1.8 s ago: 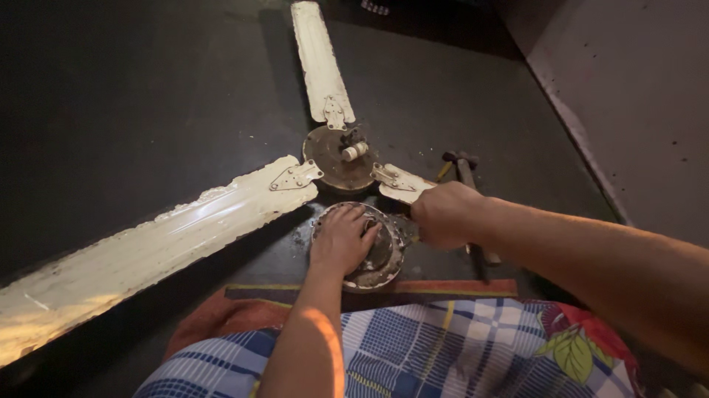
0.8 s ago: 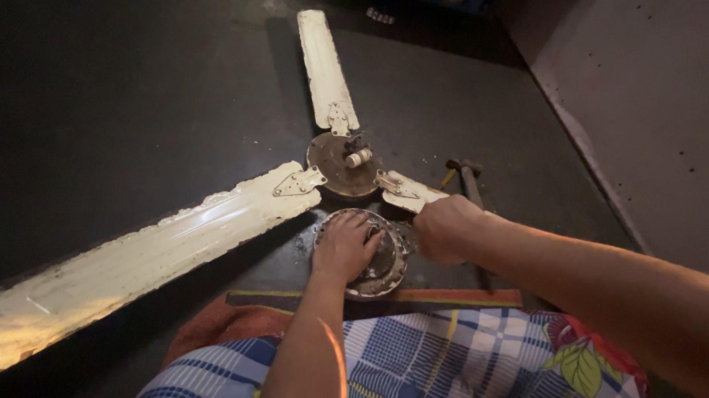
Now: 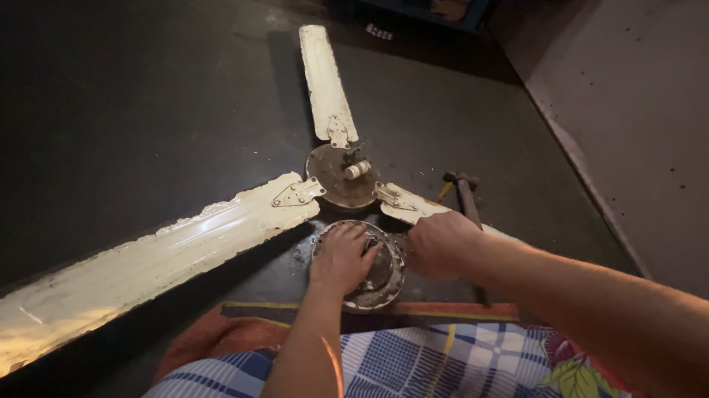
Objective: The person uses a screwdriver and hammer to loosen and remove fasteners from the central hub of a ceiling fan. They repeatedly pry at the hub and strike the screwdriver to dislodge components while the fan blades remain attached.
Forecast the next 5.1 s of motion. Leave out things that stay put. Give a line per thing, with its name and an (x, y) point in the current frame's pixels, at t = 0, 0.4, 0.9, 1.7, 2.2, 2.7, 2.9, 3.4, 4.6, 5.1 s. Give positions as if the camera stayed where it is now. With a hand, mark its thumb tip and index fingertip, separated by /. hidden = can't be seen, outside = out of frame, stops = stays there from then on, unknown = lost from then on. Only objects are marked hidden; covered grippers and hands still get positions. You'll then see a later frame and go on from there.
screwdriver with blue and yellow handle: hidden hidden hidden hidden hidden (421, 236) (396, 249) (390, 249) (386, 252) (383, 253)
right hand: (422, 259)/(435, 258) (424, 256)/(421, 250) (419, 250)/(407, 240) (430, 257)/(431, 255) (425, 254)/(421, 248) (409, 262)/(420, 256) (394, 271)/(399, 268) (402, 271)/(402, 265) (397, 272)/(399, 263) (395, 277)/(396, 266)

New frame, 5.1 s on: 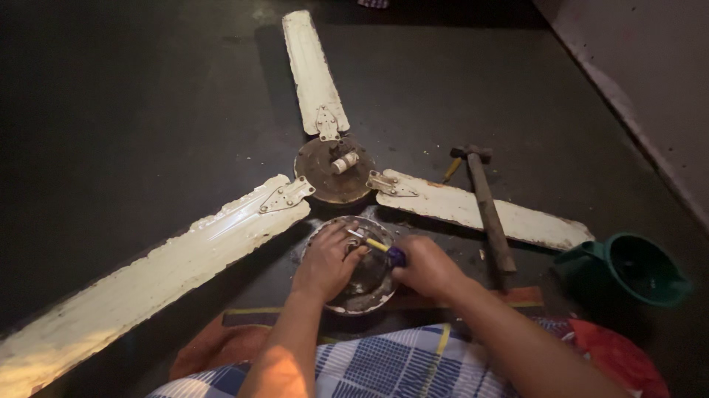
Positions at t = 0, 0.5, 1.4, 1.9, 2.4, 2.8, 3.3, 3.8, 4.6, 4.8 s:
screwdriver with blue and yellow handle: (382, 248) (384, 245) (384, 245) (383, 247) (386, 247) (414, 216) (431, 214) (439, 210) (424, 229) (419, 221)
left hand: (363, 250)/(358, 235) (364, 250)/(359, 238) (365, 249)/(359, 234) (366, 250)/(357, 238) (364, 249)/(358, 236) (364, 248)/(361, 234) (363, 249)/(362, 235) (362, 240)/(349, 226) (370, 250)/(366, 223) (371, 250)/(366, 223)
right hand: (397, 273)/(399, 260) (398, 269)/(400, 257) (399, 268)/(404, 259) (400, 273)/(403, 264) (398, 271)/(410, 263) (423, 244)/(427, 234) (431, 232)/(444, 232) (438, 231)/(447, 229) (432, 226)/(440, 226) (428, 213)/(434, 217)

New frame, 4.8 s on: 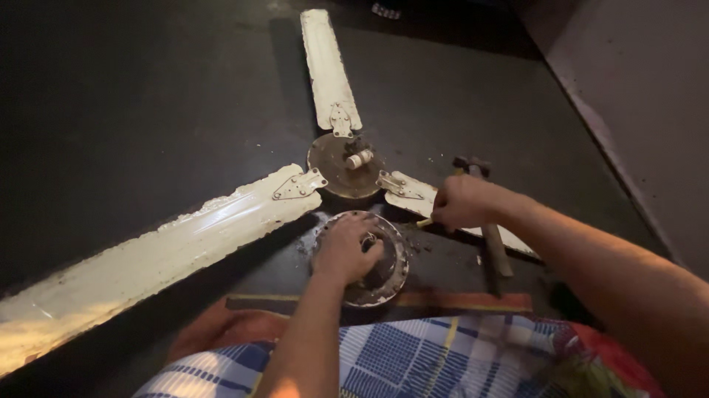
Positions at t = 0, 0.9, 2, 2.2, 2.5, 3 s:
right hand: (437, 216)/(440, 221) (438, 222)/(440, 222) (425, 222)/(433, 224) (424, 224)/(437, 225) (420, 224)/(423, 212) (410, 225)/(409, 213)

